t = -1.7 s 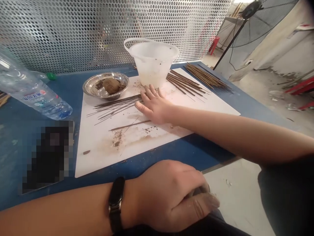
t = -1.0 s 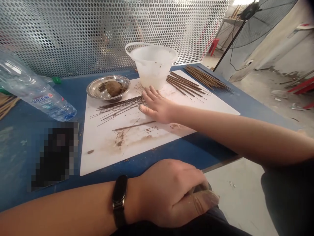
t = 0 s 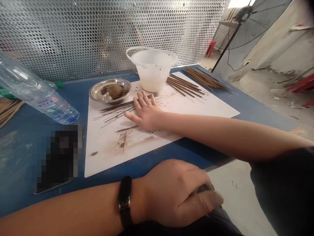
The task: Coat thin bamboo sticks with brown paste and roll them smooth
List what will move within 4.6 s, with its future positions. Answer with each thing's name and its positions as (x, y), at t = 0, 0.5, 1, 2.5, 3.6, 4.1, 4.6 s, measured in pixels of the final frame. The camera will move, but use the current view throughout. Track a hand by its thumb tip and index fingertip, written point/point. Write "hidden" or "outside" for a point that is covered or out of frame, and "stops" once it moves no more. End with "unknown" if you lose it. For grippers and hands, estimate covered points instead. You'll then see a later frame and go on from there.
paste-coated bamboo stick: (133, 127) (130, 140) (143, 127) (130, 131) (167, 115) (129, 138) (168, 116)
left hand: (226, 204)/(211, 199) (240, 221)/(211, 200) (238, 219)/(211, 202) outside/(204, 202) stops
right hand: (123, 116)/(129, 98) (128, 139)/(135, 114) (120, 110)/(119, 93) (118, 123)/(126, 104) (105, 126)/(120, 104) (109, 136)/(121, 104) (98, 132)/(110, 109)

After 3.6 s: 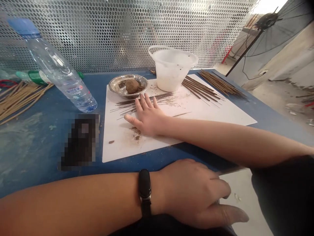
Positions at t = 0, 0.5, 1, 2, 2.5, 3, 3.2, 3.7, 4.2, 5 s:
paste-coated bamboo stick: (178, 115) (139, 133) (179, 117) (176, 118) (156, 120) (156, 120) (156, 120) (155, 111) (156, 120) (151, 120)
left hand: outside/(214, 202) outside/(214, 201) outside/(215, 202) outside/(214, 203) (215, 165)/(202, 146) (178, 141)/(152, 119) (177, 140)/(150, 119) (159, 114)/(140, 99) (167, 132)/(149, 113) (169, 124)/(151, 107)
right hand: (123, 117)/(135, 98) (132, 125)/(141, 98) (117, 122)/(126, 102) (113, 122)/(121, 101) (177, 87)/(183, 96) (179, 90)/(179, 94) (177, 93)/(178, 95) (175, 94)/(176, 96) (170, 97)/(169, 99) (158, 117)/(165, 101)

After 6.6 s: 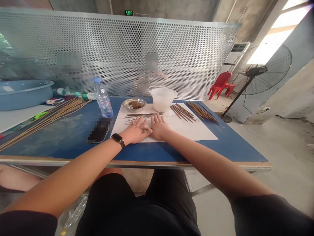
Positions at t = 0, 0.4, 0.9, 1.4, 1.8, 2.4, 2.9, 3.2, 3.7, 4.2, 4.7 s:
left hand: (152, 131)/(146, 121) (149, 126)/(146, 114) (153, 158)/(148, 136) (138, 152)/(132, 137) (136, 142)/(132, 131) (154, 131)/(149, 118) (155, 142)/(148, 127) (154, 127)/(146, 118) (157, 124)/(150, 115) (157, 129)/(151, 119) (157, 132)/(153, 120)
right hand: (144, 126)/(152, 116) (142, 122)/(146, 114) (152, 150)/(156, 131) (171, 129)/(168, 128) (176, 131)/(173, 130) (149, 121)/(159, 114) (153, 130)/(162, 122) (152, 123)/(157, 115) (156, 124)/(157, 116) (155, 125)/(162, 117) (157, 125)/(161, 116)

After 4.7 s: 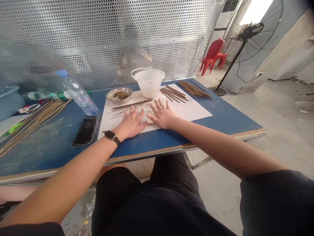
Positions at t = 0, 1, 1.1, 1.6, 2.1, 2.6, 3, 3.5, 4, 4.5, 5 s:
left hand: (149, 121)/(143, 109) (106, 104)/(107, 109) (106, 104)/(107, 109) (131, 128)/(129, 121) (135, 147)/(129, 130) (134, 146)/(129, 130) (134, 140)/(128, 125) (133, 151)/(127, 135) (135, 139)/(127, 124) (137, 145)/(128, 128) (136, 144)/(127, 126)
right hand: (147, 113)/(151, 102) (172, 121)/(173, 121) (173, 120)/(173, 121) (173, 121)/(172, 121) (172, 120)/(171, 120) (171, 120)/(171, 120) stops

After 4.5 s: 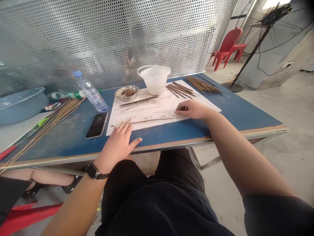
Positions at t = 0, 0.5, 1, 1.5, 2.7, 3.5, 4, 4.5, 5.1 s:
paste-coated bamboo stick: (152, 119) (152, 119) (152, 117) (152, 119) (151, 119) (150, 120) (150, 118) (149, 118) (175, 44)
left hand: (141, 139)/(134, 123) (141, 138)/(133, 121) (140, 134)/(132, 119) (136, 139)/(129, 122) (132, 130)/(128, 122) (115, 128)/(116, 127) (113, 129)/(110, 126) (110, 127)/(109, 124) (128, 98)/(127, 99)
right hand: (176, 113)/(178, 114) (176, 113)/(179, 114) (176, 112)/(179, 113) (176, 113)/(180, 114) (176, 115)/(177, 116) (176, 114)/(175, 117) (175, 112)/(172, 114) (175, 112)/(172, 115) (194, 81)/(196, 82)

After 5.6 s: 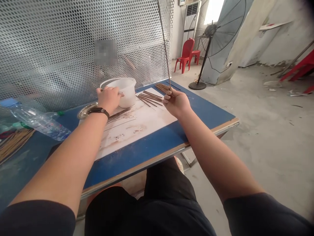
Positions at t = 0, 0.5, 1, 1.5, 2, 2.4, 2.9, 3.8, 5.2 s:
paste-coated bamboo stick: (164, 43) (141, 76) (145, 103) (143, 103) (144, 106) (142, 106) (142, 107) hidden hidden
lump of brown paste: (94, 111) (94, 111) (94, 111) (94, 111) (94, 111) (94, 111) (94, 112) (93, 113) (76, 110)
white plastic bucket: (124, 92) (120, 93) (118, 94) (118, 95) (123, 91) stops
left hand: (122, 94)/(119, 95) (114, 93)/(111, 99) (110, 101)/(108, 95) (116, 101)/(108, 94) (126, 95)/(116, 90) (126, 92)/(119, 89) (109, 105)/(108, 98) (109, 129)/(107, 134) (75, 112)/(75, 115)
right hand: (167, 88)/(170, 87) (155, 99)/(159, 98) (150, 109)/(154, 110) (152, 110)/(152, 112) (154, 112)/(154, 112) (151, 113)/(154, 114) (150, 113)/(154, 115) (100, 113)/(98, 111) (69, 108)/(71, 110)

